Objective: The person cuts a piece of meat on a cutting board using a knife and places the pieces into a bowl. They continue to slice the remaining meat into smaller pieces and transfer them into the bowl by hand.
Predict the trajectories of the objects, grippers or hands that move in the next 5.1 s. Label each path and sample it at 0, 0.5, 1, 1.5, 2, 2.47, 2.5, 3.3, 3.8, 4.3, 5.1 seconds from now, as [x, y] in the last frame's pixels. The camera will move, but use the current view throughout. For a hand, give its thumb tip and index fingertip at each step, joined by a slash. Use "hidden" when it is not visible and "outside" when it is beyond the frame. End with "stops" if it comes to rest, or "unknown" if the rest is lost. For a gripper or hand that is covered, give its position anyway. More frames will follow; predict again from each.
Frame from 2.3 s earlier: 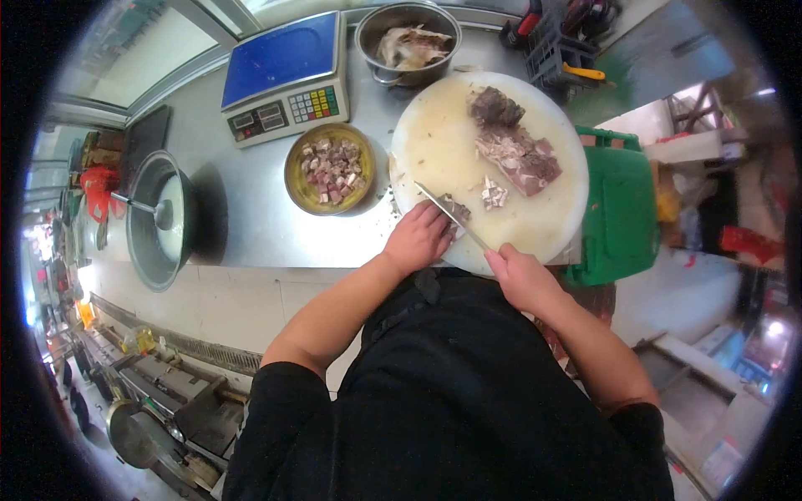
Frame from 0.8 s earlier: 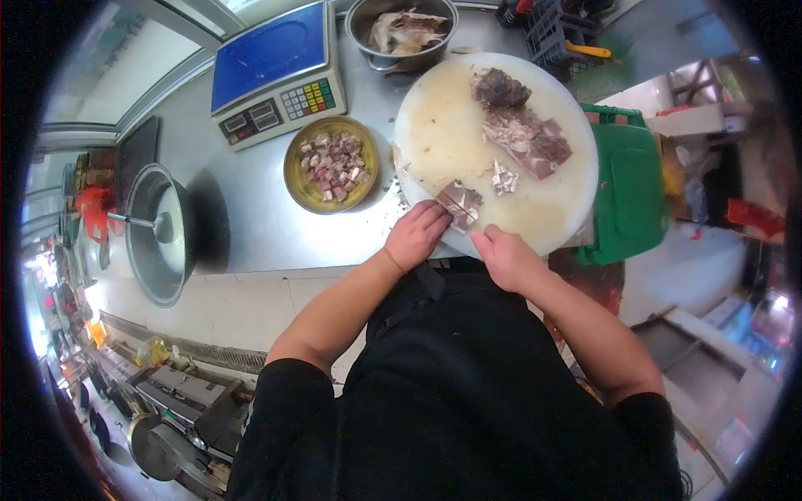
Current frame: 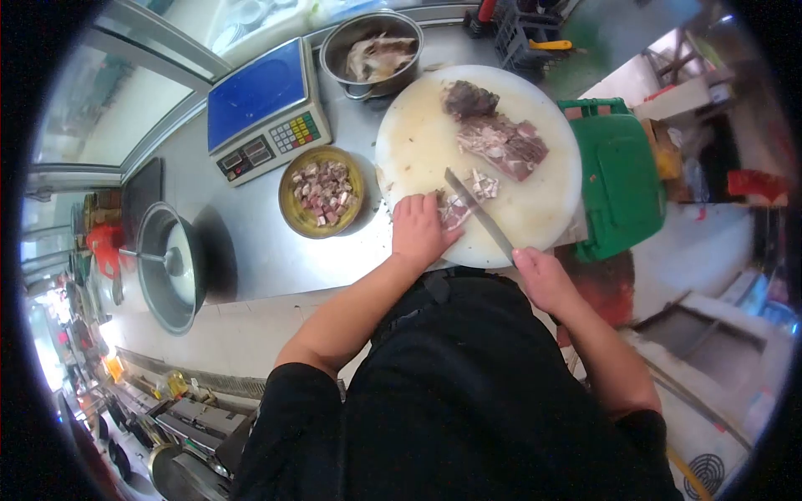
steel cleaver with black handle: [484, 218] [470, 216] [464, 223] [441, 198] [418, 197] [431, 215] [422, 206] [407, 209] [429, 214] [519, 211] [463, 205]
small dark piece of cooked meat: [450, 209] [448, 210] [451, 210] [452, 209] [447, 206] [447, 208] [447, 208] [443, 209] [447, 206] [465, 205] [434, 179]
left hand: [455, 230]/[436, 197] [453, 232]/[450, 210] [452, 231]/[449, 210] [450, 236]/[445, 214] [445, 238]/[440, 216] [441, 239]/[434, 220] [440, 239]/[434, 220] [433, 239]/[429, 229] [436, 239]/[430, 231] [470, 230]/[455, 173] [453, 187]/[431, 160]
right hand: [518, 250]/[521, 267] [501, 250]/[512, 264] [497, 254]/[509, 266] [472, 226]/[486, 240] [449, 223]/[462, 229] [458, 244]/[476, 252] [454, 241]/[472, 248] [440, 238]/[458, 249] [463, 242]/[479, 256] [541, 250]/[547, 259] [490, 208]/[505, 256]

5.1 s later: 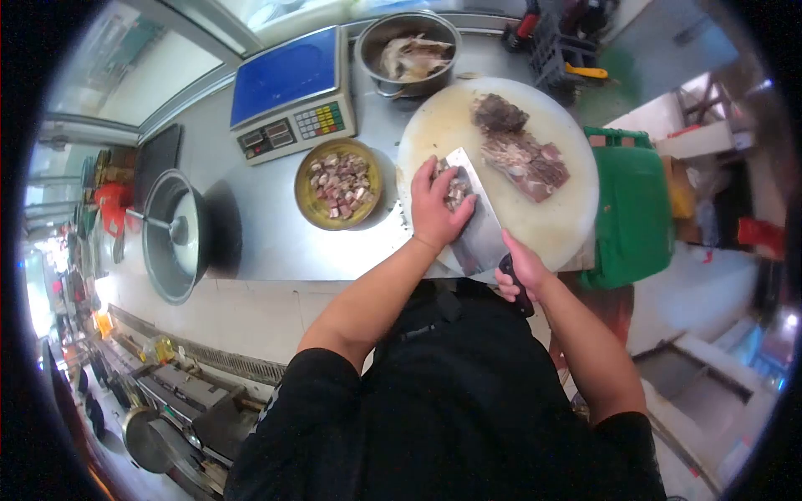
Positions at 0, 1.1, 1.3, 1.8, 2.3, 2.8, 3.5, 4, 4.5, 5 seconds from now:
steel cleaver with black handle: [479, 219] [560, 243] [587, 250] [522, 238] [519, 235] [516, 226] [486, 221] [475, 200] [472, 190] [481, 213]
long pink strip of cooked meat: hidden [509, 164] [503, 174] [462, 213] [466, 215] [463, 201] [476, 211] stops
left hand: [471, 200]/[453, 170] [505, 187]/[528, 164] [518, 219]/[536, 208] [443, 236]/[452, 217] [449, 235]/[461, 215] [469, 227]/[449, 212] [477, 238]/[476, 207] [476, 237]/[474, 207] [477, 238]/[474, 208] [475, 239]/[475, 218]
right hand: [505, 226]/[512, 275] [566, 293]/[556, 292] [590, 297]/[576, 304] [548, 283]/[545, 286] [546, 280]/[543, 283] [542, 272]/[539, 280] [515, 259]/[521, 269] [503, 231]/[516, 248] [500, 221]/[510, 240] [511, 248]/[520, 263]

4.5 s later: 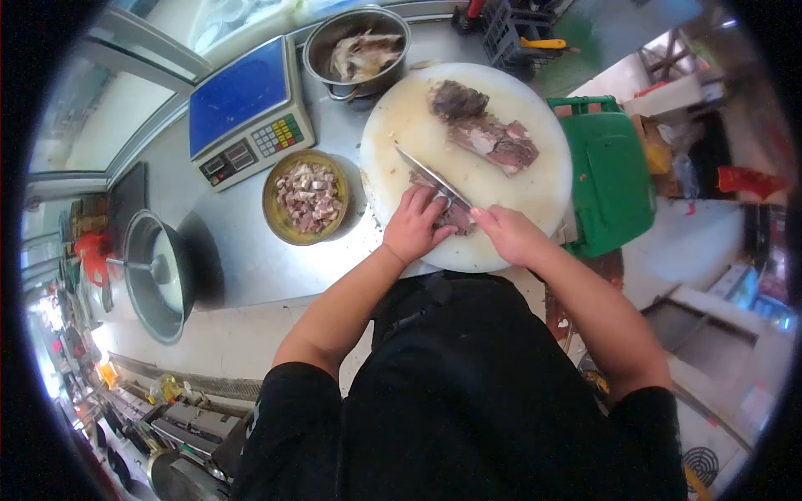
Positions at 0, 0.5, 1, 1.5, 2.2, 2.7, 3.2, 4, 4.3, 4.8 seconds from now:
steel cleaver with black handle: [440, 183] [452, 205] [450, 210] [436, 194] [516, 206] [504, 208] [497, 207] [458, 180] [465, 197] [456, 196]
long pink strip of cooked meat: [442, 203] [446, 201] [447, 200] [446, 200] [439, 194] [454, 198] stops
left hand: [453, 229]/[445, 200] [451, 231]/[447, 211] [453, 232]/[448, 213] [449, 232]/[447, 213] [455, 248]/[452, 236] [446, 233]/[449, 203] [463, 207]/[465, 191] [465, 210]/[463, 195] [456, 216]/[457, 200] [451, 220]/[451, 203]
right hand: [473, 210]/[487, 227] [488, 237]/[500, 249] [485, 244]/[497, 245] [473, 227]/[483, 236] [543, 246]/[536, 261] [534, 247]/[533, 260] [528, 244]/[536, 257] [492, 214]/[505, 228] [501, 233]/[513, 246] [490, 228]/[502, 244]

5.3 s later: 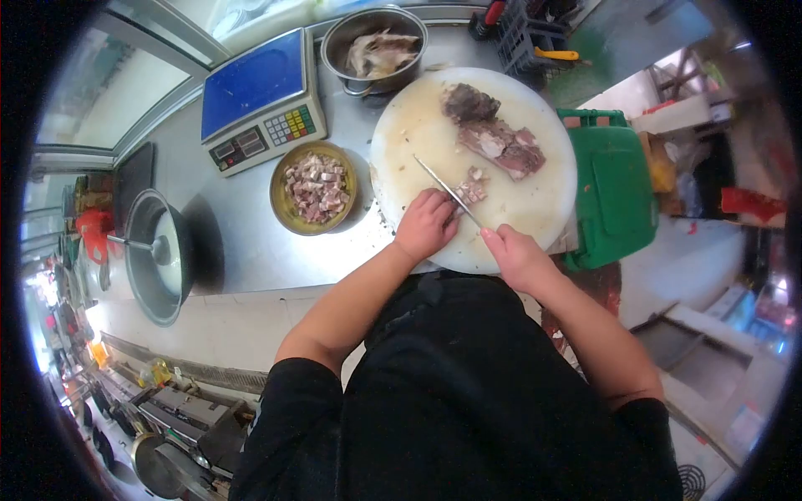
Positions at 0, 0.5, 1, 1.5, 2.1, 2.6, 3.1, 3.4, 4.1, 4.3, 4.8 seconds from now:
steel cleaver with black handle: [452, 195] [446, 197] [440, 199] [437, 206] [430, 211] [416, 210] [406, 202] [415, 217] [465, 194] [511, 199] [513, 221]
long pink strip of cooked meat: [460, 195] [459, 195] [455, 197] [454, 198] [447, 200] [443, 202] [444, 203] [444, 202] [442, 206] [459, 197] [472, 202]
left hand: [454, 221]/[455, 205] [450, 223]/[448, 205] [445, 227]/[442, 208] [440, 232]/[436, 212] [436, 236]/[430, 216] [433, 240]/[427, 220] [431, 240]/[422, 226] [430, 241]/[421, 227] [442, 242]/[422, 196] [455, 223]/[440, 178] [481, 225]/[474, 178]
right hand: [484, 230]/[497, 246] [478, 232]/[492, 245] [473, 235]/[488, 251] [470, 243]/[483, 256] [462, 247]/[476, 258] [454, 246]/[470, 258] [442, 234]/[456, 240] [448, 252]/[467, 263] [495, 238]/[498, 245] [531, 238]/[536, 246] [541, 239]/[521, 265]

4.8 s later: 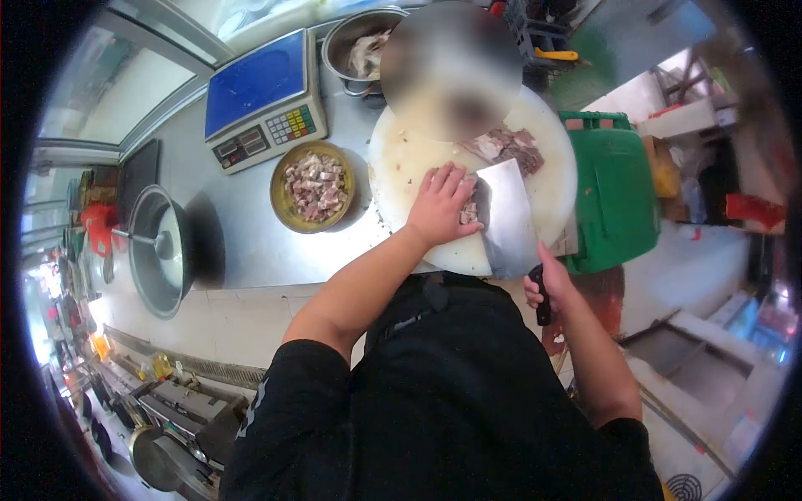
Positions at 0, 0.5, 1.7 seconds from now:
steel cleaver with black handle: [510, 223] [429, 197] [459, 200]
long pink strip of cooked meat: [469, 203] [409, 176] hidden
left hand: [478, 226]/[471, 179] [429, 181]/[411, 158] [374, 184]/[363, 156]
right hand: [538, 242]/[517, 267] [463, 201]/[471, 252] [491, 239]/[492, 255]

